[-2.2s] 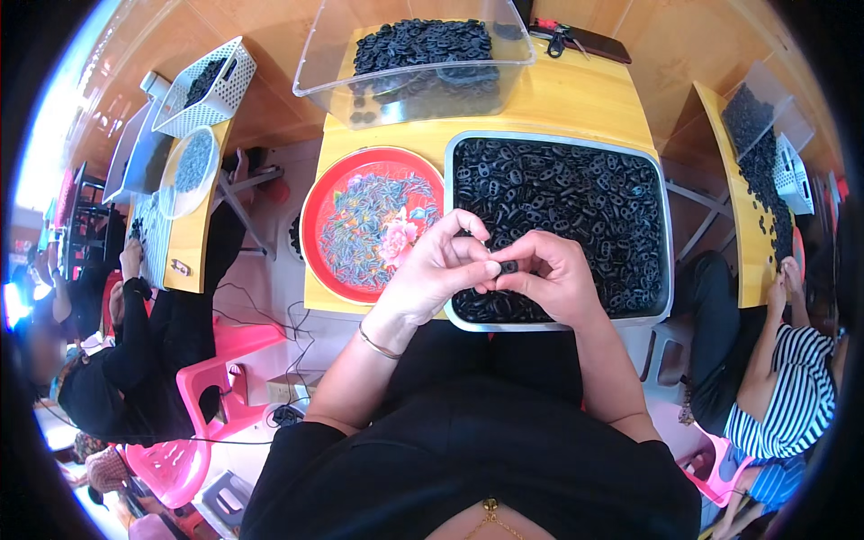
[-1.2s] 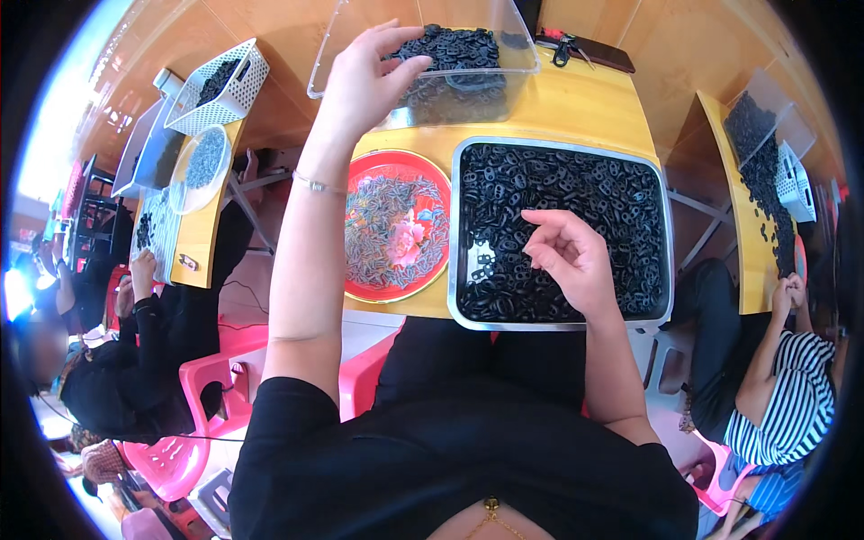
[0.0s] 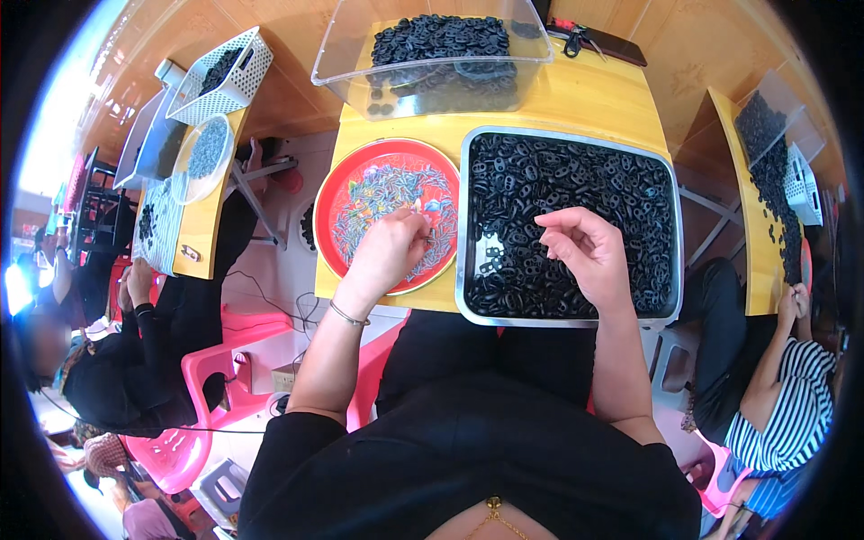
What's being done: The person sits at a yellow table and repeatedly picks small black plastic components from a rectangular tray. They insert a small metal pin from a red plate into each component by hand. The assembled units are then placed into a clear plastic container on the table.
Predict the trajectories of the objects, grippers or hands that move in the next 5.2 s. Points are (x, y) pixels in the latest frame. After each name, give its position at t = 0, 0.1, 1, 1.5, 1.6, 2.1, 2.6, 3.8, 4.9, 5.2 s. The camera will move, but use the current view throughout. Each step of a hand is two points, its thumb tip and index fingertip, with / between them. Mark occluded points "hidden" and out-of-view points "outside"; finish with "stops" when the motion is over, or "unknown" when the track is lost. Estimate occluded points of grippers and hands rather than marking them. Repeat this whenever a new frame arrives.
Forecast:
small black plastic component: hidden hidden hidden (523, 232) (525, 230) (518, 238) (513, 233) (517, 239) (516, 246) (514, 251)
small metal pin: hidden hidden hidden (475, 237) (496, 240) (506, 236) (505, 234) (510, 235) (512, 240) (510, 245)
left hand: (418, 240)/(423, 231) (419, 239)/(422, 231) (419, 237)/(423, 224) (464, 239)/(470, 230) (484, 244)/(491, 233) (499, 243)/(497, 226) (497, 242)/(493, 220) (505, 239)/(503, 238) (501, 244)/(504, 236) (502, 245)/(504, 241)

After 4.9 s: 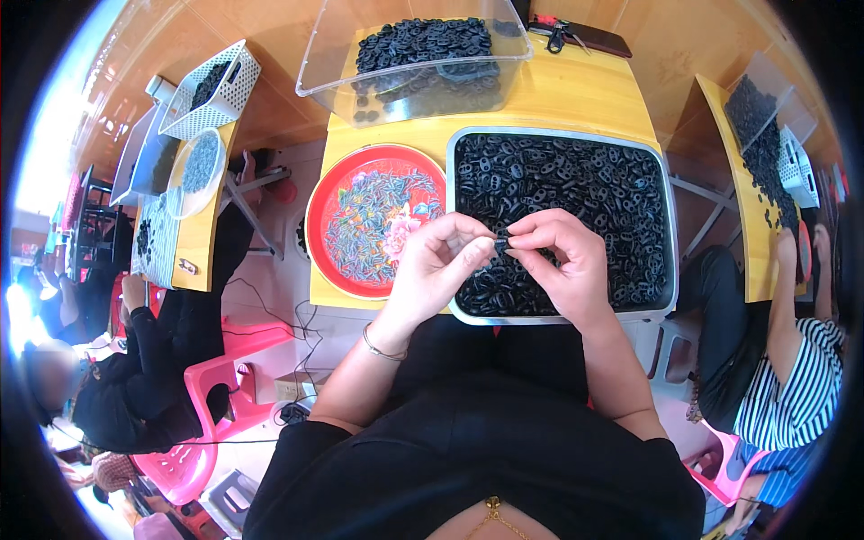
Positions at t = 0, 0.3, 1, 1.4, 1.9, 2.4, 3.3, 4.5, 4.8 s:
small black plastic component: (502, 244) (501, 249) (508, 241) (511, 245) (552, 208) (533, 219) (505, 256) (513, 255) (511, 260)
small metal pin: (498, 239) (497, 243) (501, 241) (503, 243) (548, 203) (529, 217) (508, 254) (510, 259) (509, 261)
black plastic oval ring: hidden hidden hidden hidden hidden hidden (485, 246) (495, 256) (497, 259)
left hand: (486, 243)/(490, 235) (488, 244)/(490, 240) (494, 243)/(494, 240) (498, 249)/(500, 241) (495, 245)/(503, 226) (503, 243)/(506, 229) (474, 249)/(484, 230) (492, 264)/(494, 237) (492, 272)/(493, 248)
right hand: (515, 250)/(520, 244) (513, 255)/(515, 245) (515, 248)/(513, 233) (515, 251)/(513, 239) (558, 211)/(553, 199) (537, 223)/(535, 213) (517, 260)/(515, 249) (519, 266)/(521, 252) (517, 269)/(519, 255)

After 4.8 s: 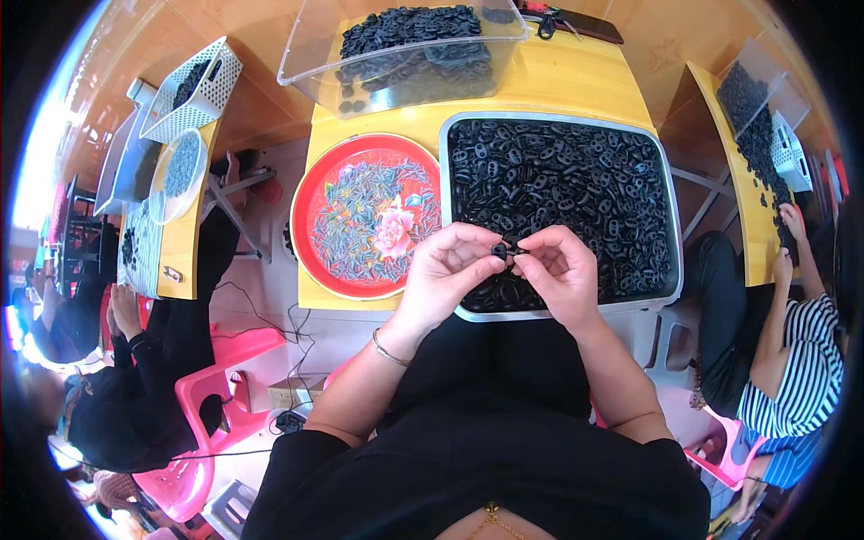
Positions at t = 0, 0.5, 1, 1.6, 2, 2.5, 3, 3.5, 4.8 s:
small black plastic component: (514, 251) (509, 252) (510, 252) (511, 257) (509, 259) (512, 278) (506, 283) (506, 283) (502, 277)
black plastic oval ring: (499, 250) (504, 252) (506, 252) (508, 257) (507, 259) (512, 278) (506, 283) (506, 283) (502, 277)
left hand: (494, 265)/(495, 238) (496, 266)/(499, 240) (496, 265)/(499, 239) (497, 268)/(503, 243) (497, 269)/(506, 247) (502, 278)/(500, 233) (495, 284)/(496, 239) (496, 283)/(495, 231) (492, 274)/(493, 232)
right hand: (522, 260)/(523, 246) (516, 262)/(518, 246) (518, 260)/(522, 248) (518, 265)/(524, 257) (514, 267)/(523, 259) (510, 296)/(505, 265) (501, 295)/(504, 271) (503, 297)/(501, 271) (508, 294)/(499, 258)

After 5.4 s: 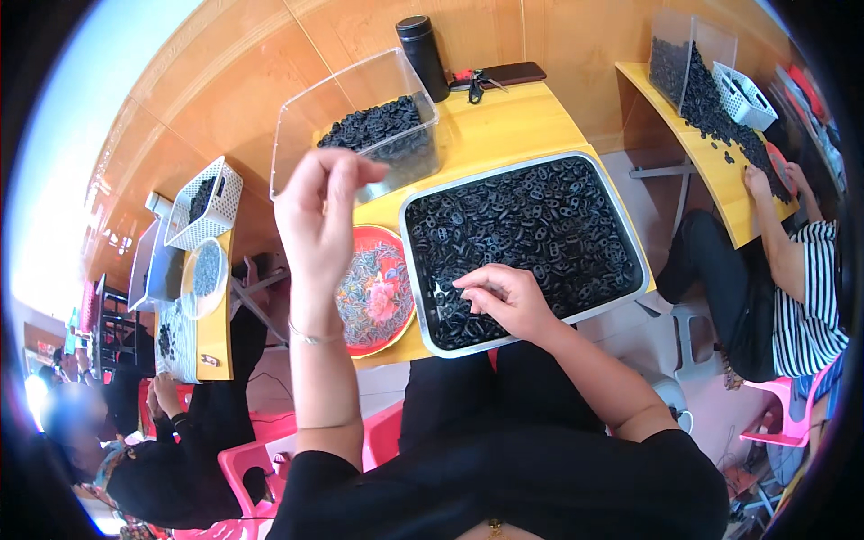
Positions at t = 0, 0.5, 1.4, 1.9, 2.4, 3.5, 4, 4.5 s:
small black plastic component: hidden hidden hidden hidden hidden (448, 256) (464, 264) (465, 263)
left hand: (342, 156)/(360, 162) outside unknown
right hand: (470, 294)/(460, 286) (738, 316)/(791, 215) unknown

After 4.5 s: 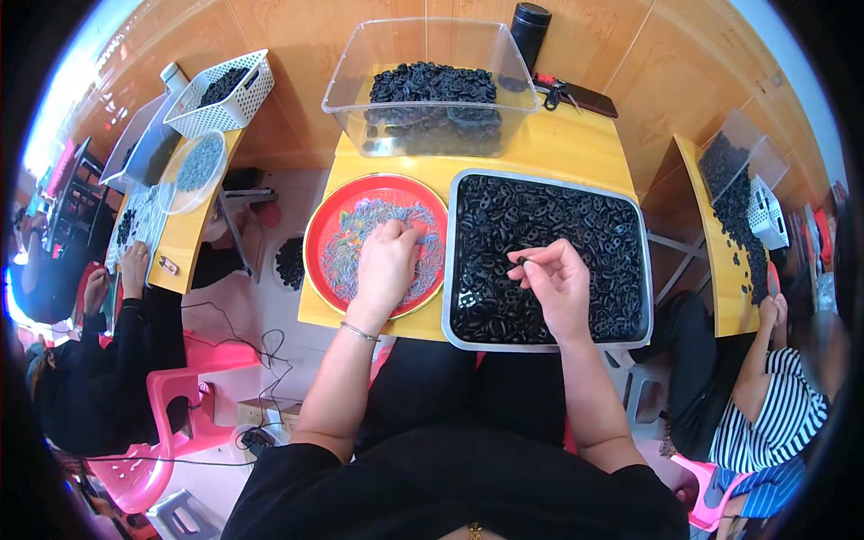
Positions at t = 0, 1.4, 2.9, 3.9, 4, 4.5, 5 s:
small black plastic component: (521, 261) (521, 268) (602, 110) (537, 255) (534, 256) (518, 269) (514, 271)
small metal pin: hidden hidden hidden (481, 259) (504, 263) (511, 264) (508, 270)
left hand: (413, 246)/(420, 233) (410, 249)/(420, 237) (407, 251)/(408, 246) (471, 256)/(472, 249) (491, 260)/(493, 252) (500, 267)/(504, 252) (499, 272)/(496, 253)
right hand: (529, 263)/(535, 261) (525, 273)/(520, 261) (607, 112)/(600, 101) (538, 263)/(534, 248) (538, 265)/(535, 249) (525, 278)/(526, 264) (518, 280)/(521, 263)

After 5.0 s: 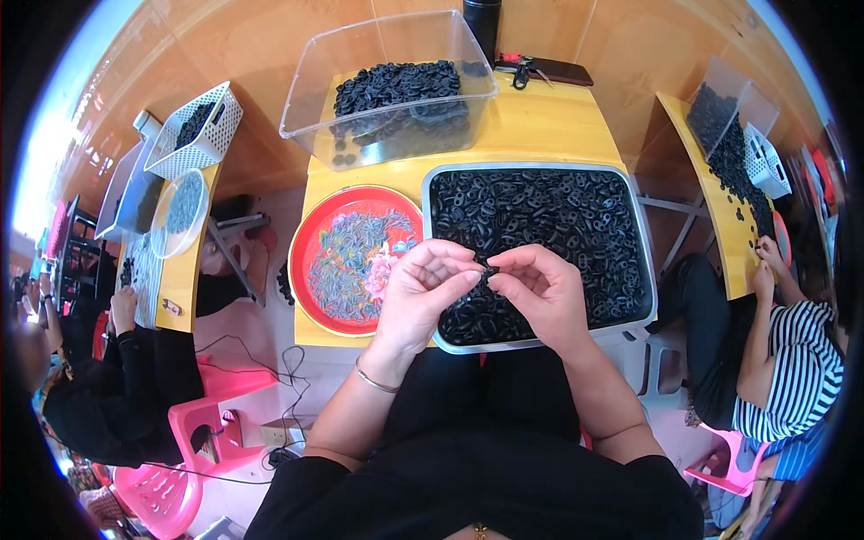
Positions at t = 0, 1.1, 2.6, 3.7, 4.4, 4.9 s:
small black plastic component: (489, 271) (487, 273) (508, 261) (487, 264) stops
small metal pin: (482, 271) (482, 270) (503, 258) (491, 264) stops
left hand: (472, 275)/(466, 255) (474, 274)/(476, 270) (470, 275)/(473, 263) (475, 277)/(477, 258) (469, 272)/(473, 253) (474, 280)/(476, 265)
right hand: (495, 280)/(495, 262) (492, 279)/(491, 267) (509, 263)/(509, 254) (501, 270)/(493, 257) stops

